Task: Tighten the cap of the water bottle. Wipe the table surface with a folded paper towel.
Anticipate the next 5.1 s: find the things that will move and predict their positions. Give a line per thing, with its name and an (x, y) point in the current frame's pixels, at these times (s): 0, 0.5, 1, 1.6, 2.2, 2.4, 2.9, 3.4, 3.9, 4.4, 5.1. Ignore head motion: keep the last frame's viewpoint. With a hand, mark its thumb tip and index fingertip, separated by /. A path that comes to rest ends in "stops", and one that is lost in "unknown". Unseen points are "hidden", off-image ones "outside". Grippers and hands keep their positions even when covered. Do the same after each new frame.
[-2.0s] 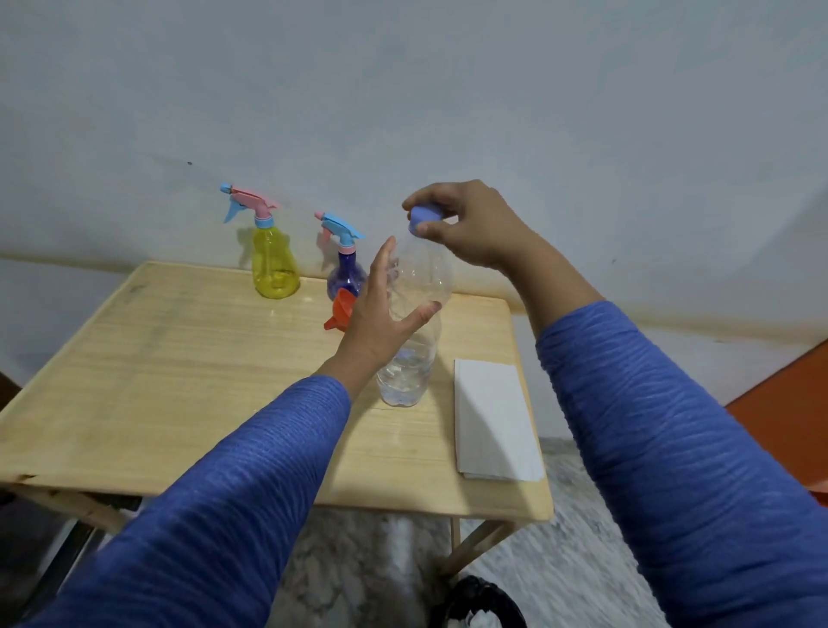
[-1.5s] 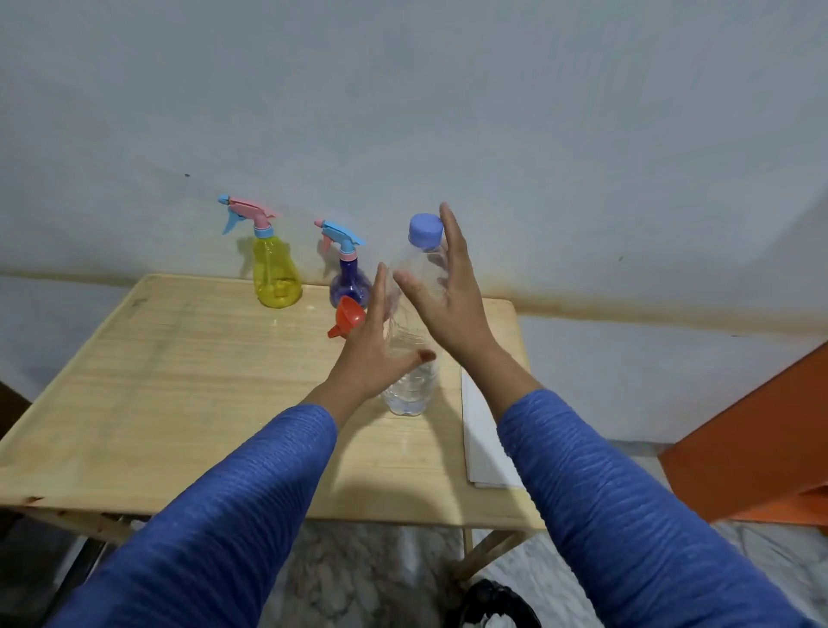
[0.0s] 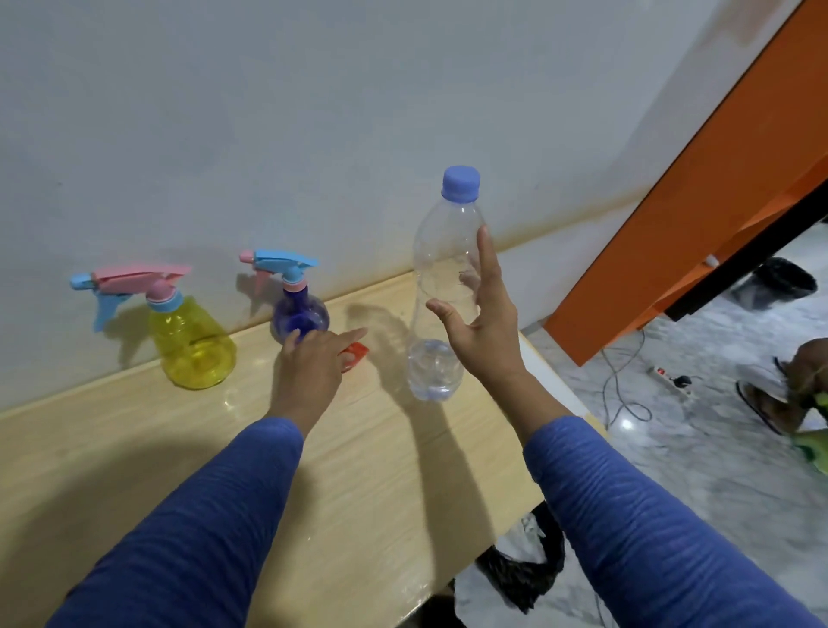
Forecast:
clear plastic water bottle with blue cap: (445, 287) (445, 201) (430, 194) (432, 196) (425, 208) stops
red plastic funnel: (353, 354) (374, 300) (367, 307) (366, 310) (378, 302) (369, 305) stops
folded white paper towel: (550, 378) (550, 378) (550, 378) (550, 378) (550, 378) (550, 378) (550, 378) (550, 378) (526, 376) (528, 375) (533, 370)
left hand: (345, 348)/(360, 324) (369, 303)/(357, 281) (385, 314)/(350, 299) (384, 314)/(345, 296) (399, 320)/(372, 287) (424, 317)/(403, 287) (508, 397)/(501, 368) (509, 399)/(506, 378) (503, 402)/(505, 380) (511, 390)/(511, 392) (499, 319)/(504, 320)
right hand: (430, 299)/(486, 230) (433, 216)/(474, 149) (422, 209)/(460, 148) (420, 226)/(469, 151) (460, 291)/(471, 274) (484, 310)/(495, 300) (528, 407)/(530, 396) (531, 424)/(532, 412) (533, 424)/(532, 428) (524, 415)/(534, 408) (563, 342)/(556, 338)

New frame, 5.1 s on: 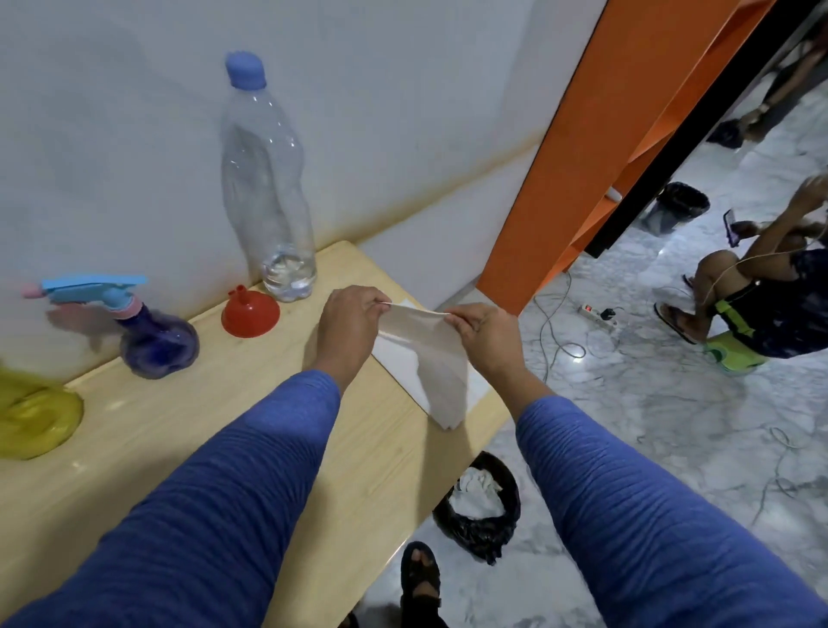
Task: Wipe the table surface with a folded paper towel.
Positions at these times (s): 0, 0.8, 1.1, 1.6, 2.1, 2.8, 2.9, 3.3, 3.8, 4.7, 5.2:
folded white paper towel: (424, 350) (243, 406) (252, 398) (236, 383) (128, 446) outside outside outside (242, 438) (169, 565) outside
left hand: (379, 302)/(387, 302) (226, 429)/(223, 434) (247, 410)/(216, 378) (229, 395)/(194, 372) (124, 462)/(82, 438) outside outside outside (248, 451)/(214, 423) (170, 593)/(150, 557) outside
right hand: (449, 315)/(444, 311) (292, 409)/(284, 404) (264, 404)/(272, 364) (244, 389)/(245, 352) (145, 450)/(141, 407) outside outside outside (252, 451)/(250, 410) (184, 583)/(185, 523) outside

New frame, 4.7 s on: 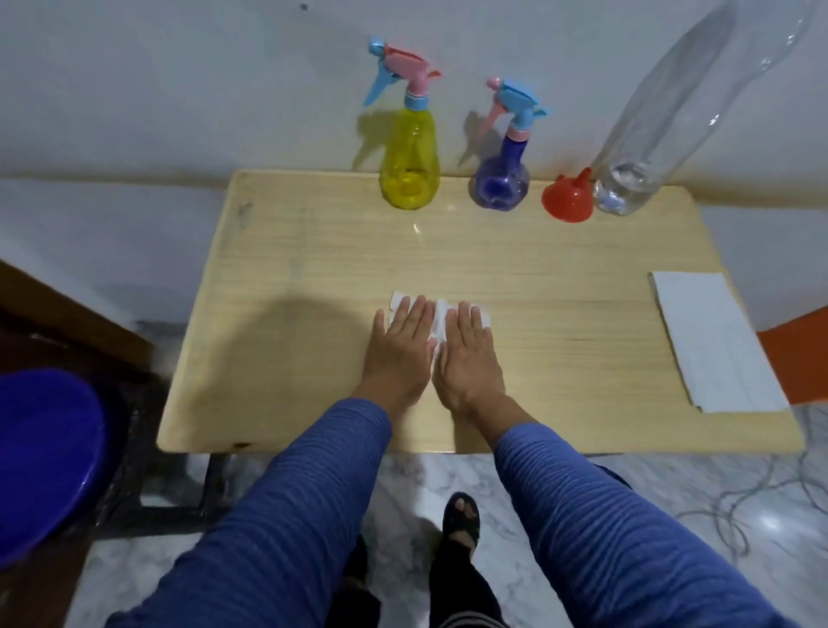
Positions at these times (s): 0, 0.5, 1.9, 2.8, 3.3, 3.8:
folded white paper towel: (440, 321) (269, 362) (612, 385) (653, 469) outside (789, 578)
left hand: (432, 338)/(423, 311) (257, 383)/(247, 340) (613, 406)/(597, 362) (640, 477)/(631, 454) outside (780, 559)/(771, 554)
right hand: (440, 340)/(456, 307) (275, 384)/(286, 341) (622, 410)/(620, 371) (676, 486)/(681, 463) outside (810, 583)/(802, 578)

